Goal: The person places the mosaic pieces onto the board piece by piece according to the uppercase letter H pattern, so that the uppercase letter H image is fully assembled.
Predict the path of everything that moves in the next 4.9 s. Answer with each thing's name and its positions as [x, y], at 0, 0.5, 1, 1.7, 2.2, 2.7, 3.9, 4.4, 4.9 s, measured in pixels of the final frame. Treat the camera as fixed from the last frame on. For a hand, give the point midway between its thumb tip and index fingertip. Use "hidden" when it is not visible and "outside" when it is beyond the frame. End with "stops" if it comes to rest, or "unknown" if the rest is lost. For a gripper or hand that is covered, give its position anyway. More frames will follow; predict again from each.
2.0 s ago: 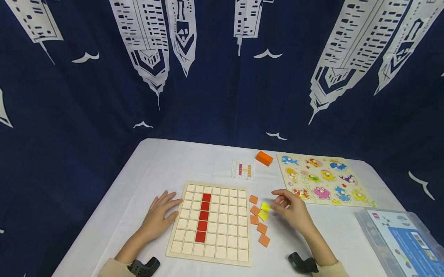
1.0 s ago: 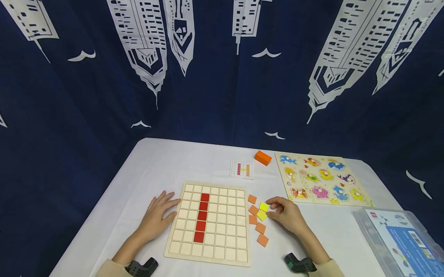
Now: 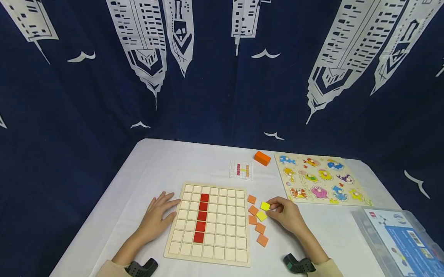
yellow square tile: [265, 206] [269, 204] [261, 200] [223, 205] [212, 215] stops
right hand: [272, 209] [275, 206] [268, 203] [231, 208] [219, 216] [219, 218] [272, 208] [269, 214] [268, 216]

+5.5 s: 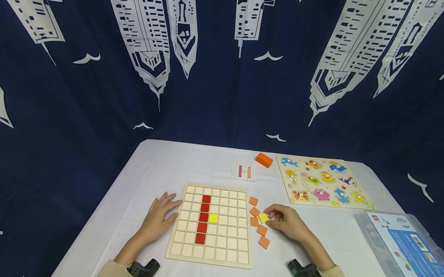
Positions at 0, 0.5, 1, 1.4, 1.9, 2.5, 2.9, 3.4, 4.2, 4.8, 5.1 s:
yellow square tile: [264, 218] [268, 215] [266, 209] [251, 205] [229, 210] [224, 218] stops
right hand: [270, 218] [275, 217] [273, 211] [259, 208] [237, 213] [231, 220] [230, 221] [242, 202] [262, 200] stops

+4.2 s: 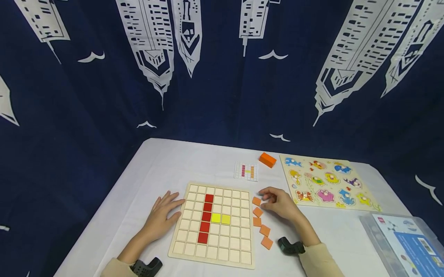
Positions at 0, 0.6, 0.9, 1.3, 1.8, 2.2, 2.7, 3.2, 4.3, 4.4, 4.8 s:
orange square tile: [257, 201] [257, 201] [256, 200] [258, 199] [260, 198] [254, 196] [241, 197] [236, 201] stops
right hand: [265, 200] [264, 202] [264, 202] [265, 201] [267, 200] [262, 198] [247, 199] [244, 202] [263, 203] [265, 204] [266, 208]

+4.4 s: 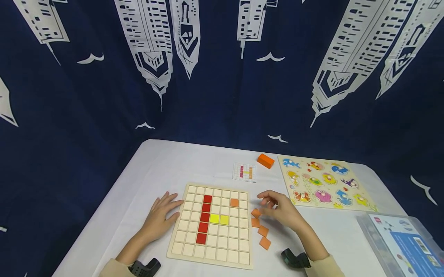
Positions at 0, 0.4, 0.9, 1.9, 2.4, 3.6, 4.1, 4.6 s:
orange square tile: [256, 212] [256, 212] [256, 212] [260, 211] [258, 206] [234, 211] stops
right hand: [263, 204] [264, 209] [263, 212] [267, 211] [266, 208] [241, 213] [246, 210] [269, 217]

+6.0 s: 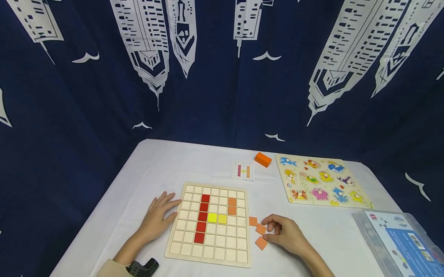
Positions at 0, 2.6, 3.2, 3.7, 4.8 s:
orange square tile: [261, 229] [232, 219] stops
right hand: [267, 231] [239, 221] [245, 215] [261, 214] [259, 223]

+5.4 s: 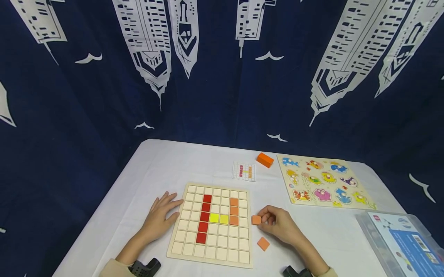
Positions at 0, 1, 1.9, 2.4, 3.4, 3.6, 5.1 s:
orange square tile: [257, 220] [247, 222] [234, 229] stops
right hand: [264, 222] [254, 225] [241, 232] [240, 233] [271, 236] [271, 237] [270, 243]

